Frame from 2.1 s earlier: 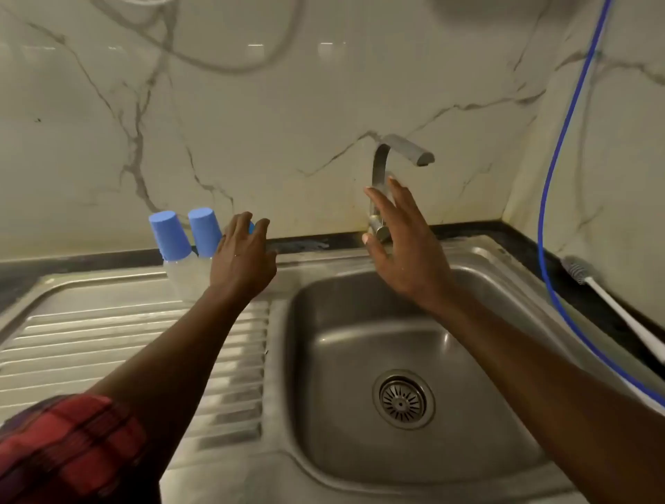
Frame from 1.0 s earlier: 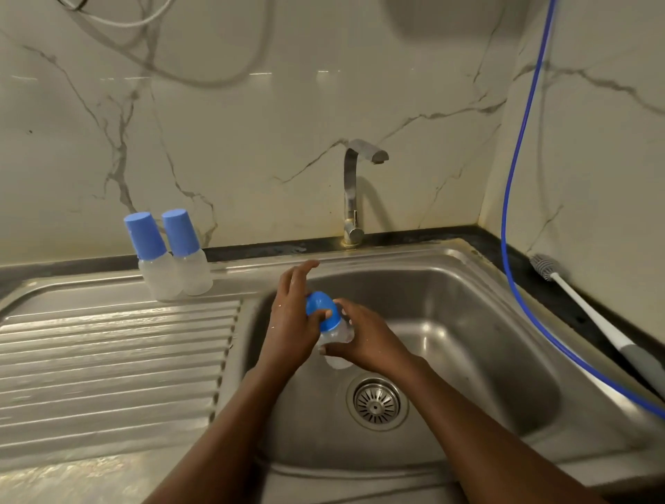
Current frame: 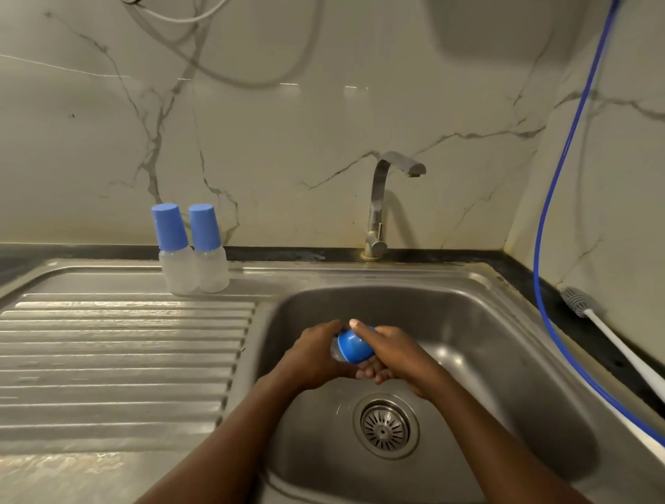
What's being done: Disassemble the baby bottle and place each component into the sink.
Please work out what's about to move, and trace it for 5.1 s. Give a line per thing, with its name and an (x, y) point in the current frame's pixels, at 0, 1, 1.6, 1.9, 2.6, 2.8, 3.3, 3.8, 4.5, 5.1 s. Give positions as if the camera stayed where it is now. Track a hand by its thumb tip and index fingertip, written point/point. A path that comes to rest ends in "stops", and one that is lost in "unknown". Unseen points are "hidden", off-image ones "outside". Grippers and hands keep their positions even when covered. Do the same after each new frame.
small clear baby bottle body: (337, 349) (334, 345) (318, 332) (320, 332) (328, 339) (333, 343) (332, 346) (330, 348) (314, 370) (318, 388)
rounded bright blue cap: (356, 346) (365, 346) (417, 327) (426, 355) (419, 353) stops
bright blue screw ring: (342, 347) (346, 346) (331, 325) (333, 325) (345, 337) (346, 341) (340, 340) (339, 343) (351, 318) (352, 329)
small clear nipple: hidden hidden (347, 316) (349, 316) (361, 327) (365, 330) (361, 332) (360, 338) (368, 311) (357, 311)
left hand: (361, 368)/(353, 330) (355, 368)/(346, 347) (342, 340)/(330, 308) (344, 341)/(334, 310) (350, 362)/(341, 317) (353, 363)/(344, 314) (350, 364)/(337, 326) (348, 366)/(339, 316) (332, 328)/(335, 318) (362, 344)/(362, 322)
right hand: (353, 319)/(355, 341) (357, 344)/(356, 335) (418, 337)/(411, 310) (433, 357)/(426, 341) (343, 308)/(351, 327) (338, 328)/(349, 341) (346, 361)/(334, 322) (343, 354)/(337, 330) (353, 326)/(354, 309) (362, 296)/(360, 304)

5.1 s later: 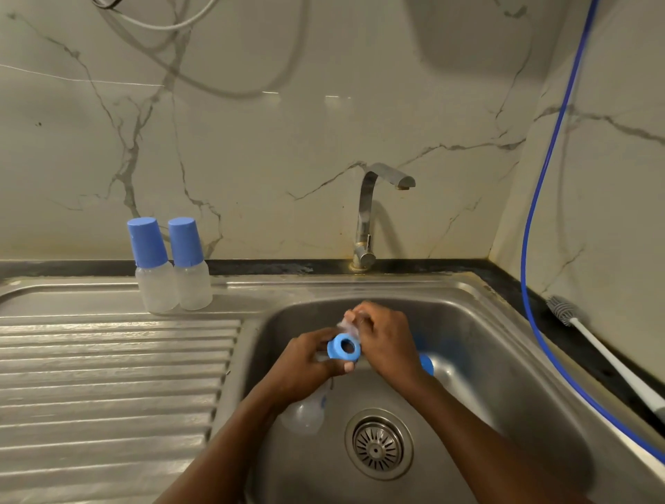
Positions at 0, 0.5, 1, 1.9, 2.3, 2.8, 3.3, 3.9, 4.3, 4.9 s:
small clear baby bottle body: (309, 410) (306, 393) (308, 389) (307, 380) (307, 385) (308, 383) (309, 384) (307, 390) (312, 351) (342, 356)
bright blue screw ring: (344, 348) (325, 340) (325, 341) (376, 362) (384, 377) (391, 381) stops
small clear nipple: (348, 327) (388, 301) (361, 335) hidden hidden hidden (360, 368) (364, 380) stops
left hand: (354, 361)/(353, 338) (338, 353)/(325, 320) (340, 357)/(328, 325) (336, 352)/(319, 314) (335, 353)/(321, 317) (336, 354)/(321, 317) (335, 353)/(322, 317) (328, 337)/(319, 314) (302, 309)/(291, 295) (299, 310)/(279, 294)
right hand: (353, 311)/(351, 320) (386, 298)/(382, 296) (363, 324)/(357, 327) (379, 365)/(377, 349) (390, 367)/(386, 354) (383, 361)/(388, 342) (362, 365)/(360, 364) (353, 365)/(343, 346) (313, 371)/(304, 351) (341, 367)/(333, 327)

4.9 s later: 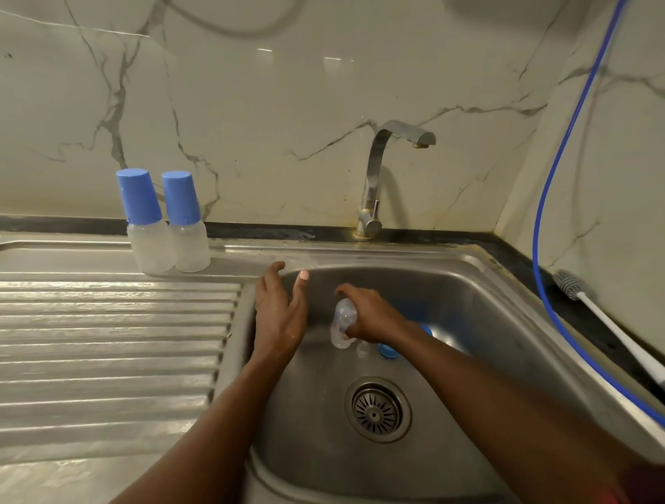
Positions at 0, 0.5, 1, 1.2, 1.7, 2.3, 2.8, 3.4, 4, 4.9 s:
small clear baby bottle body: (344, 323) (340, 337) (351, 342) stops
frosted baby bottle body: (190, 246) (190, 246) (190, 246) (190, 246) (190, 246) (190, 246) (252, 266) (324, 289) (310, 324) (296, 299)
flat-topped periwinkle cap: (181, 195) (181, 195) (181, 195) (181, 195) (181, 195) (181, 195) (183, 188) (362, 280) (357, 314) (308, 359)
periwinkle screw ring: (185, 219) (185, 219) (185, 219) (185, 219) (185, 219) (185, 219) (252, 248) (340, 285) (330, 319) (296, 261)
left hand: (304, 274)/(282, 258) (307, 276)/(285, 258) (314, 281)/(295, 263) (320, 286)/(301, 264) (337, 303)/(322, 266) (247, 237)/(207, 218) (210, 200)/(154, 175) (359, 293)/(358, 263) (343, 346)/(339, 312) (313, 261)/(300, 253)
right hand: (342, 334)/(335, 295) (340, 350)/(334, 301) (370, 285)/(385, 265) (390, 284)/(405, 263) (390, 296)/(404, 277) (375, 300)/(382, 277) (377, 297)/(382, 277) (364, 281)/(365, 271) (343, 312)/(351, 310) (317, 357)/(300, 334)

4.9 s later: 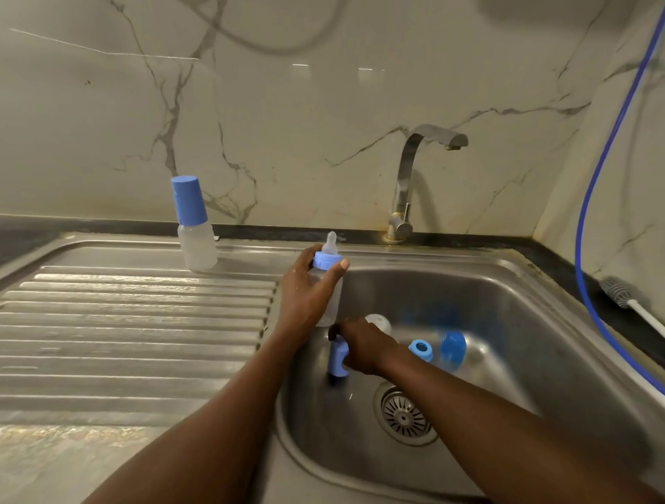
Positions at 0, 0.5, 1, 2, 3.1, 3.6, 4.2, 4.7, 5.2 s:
frosted baby bottle body: (327, 297) (327, 299) (358, 313) (358, 313) (338, 342) (338, 331) (352, 316) (360, 320) (368, 323)
periwinkle screw ring: (328, 261) (330, 262) (376, 309) (380, 307) (388, 299) (378, 304) (385, 305) (395, 287) (403, 287)
clear nipple: (330, 243) (334, 246) (394, 301) (399, 300) (407, 294) (393, 291) (398, 288) (396, 282) (395, 276)
left hand: (345, 261)/(332, 254) (350, 266)/(327, 247) (385, 337)/(374, 274) (377, 336)/(369, 301) (367, 329)/(365, 293) (382, 306)/(381, 291) (395, 310)/(385, 285) (404, 295)/(385, 276) (413, 294)/(401, 279)
right hand: (347, 357)/(331, 334) (363, 343)/(346, 321) (369, 304)/(375, 306) (374, 301)/(373, 304) (388, 317)/(385, 289) (385, 292)/(380, 290) (383, 284)/(383, 287) (401, 264)/(399, 275) (409, 262)/(407, 275)

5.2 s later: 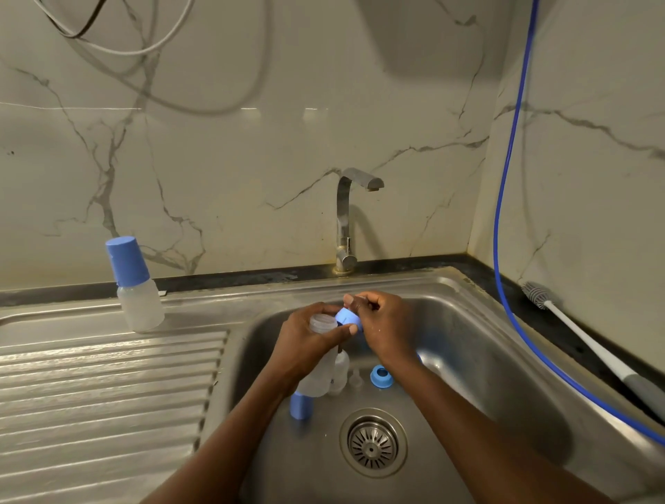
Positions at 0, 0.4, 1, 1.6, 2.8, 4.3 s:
frosted baby bottle body: (318, 361) (309, 360) (319, 356) (307, 358) (286, 360) (280, 358)
periwinkle screw ring: (348, 319) (324, 312) (336, 307) (328, 317) (327, 339) (292, 437)
clear nipple: (339, 310) (337, 306) (350, 303) (348, 310) hidden (298, 461)
left hand: (355, 326)/(345, 312) (336, 315)/(327, 304) (346, 313)/(342, 302) (342, 326)/(330, 306) (311, 319)/(292, 293) (308, 315)/(291, 296)
right hand: (350, 294)/(351, 307) (338, 303)/(334, 297) (356, 291)/(348, 296) (333, 303)/(330, 304) (330, 353)/(326, 327) (307, 468)/(294, 451)

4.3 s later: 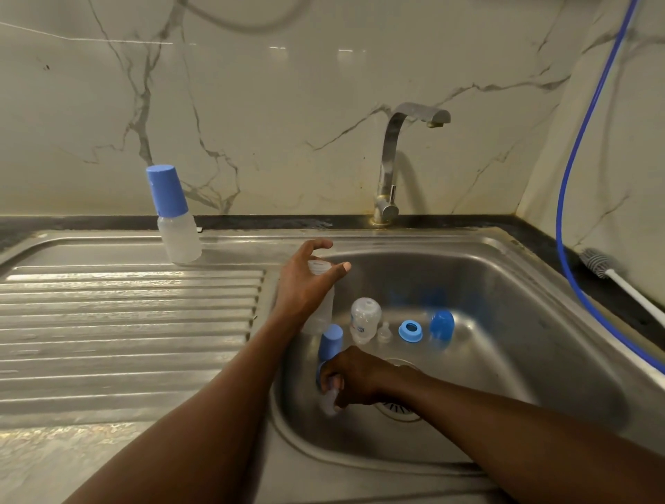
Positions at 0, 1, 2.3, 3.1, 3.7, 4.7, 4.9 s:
frosted baby bottle body: (318, 301) (372, 309) (359, 406) stops
frosted baby bottle with periwinkle ring and nipple: (180, 238) (180, 238) (180, 238) (180, 238) (322, 236) (398, 285) (404, 288)
flat-topped periwinkle cap: (166, 189) (166, 189) (166, 189) (166, 189) (339, 209) (461, 331) (468, 341)
left hand: (349, 261)/(331, 241) (298, 227)/(280, 219) (309, 235)/(285, 217) (208, 216)/(129, 206) (339, 245)/(325, 217) (419, 279)/(392, 262) (427, 291)/(402, 267)
right hand: (337, 405)/(324, 389) (366, 299)/(373, 276) (320, 363)/(339, 365) (396, 258)/(407, 246) (401, 226)/(404, 226) (461, 339)/(451, 323) (474, 350)/(474, 343)

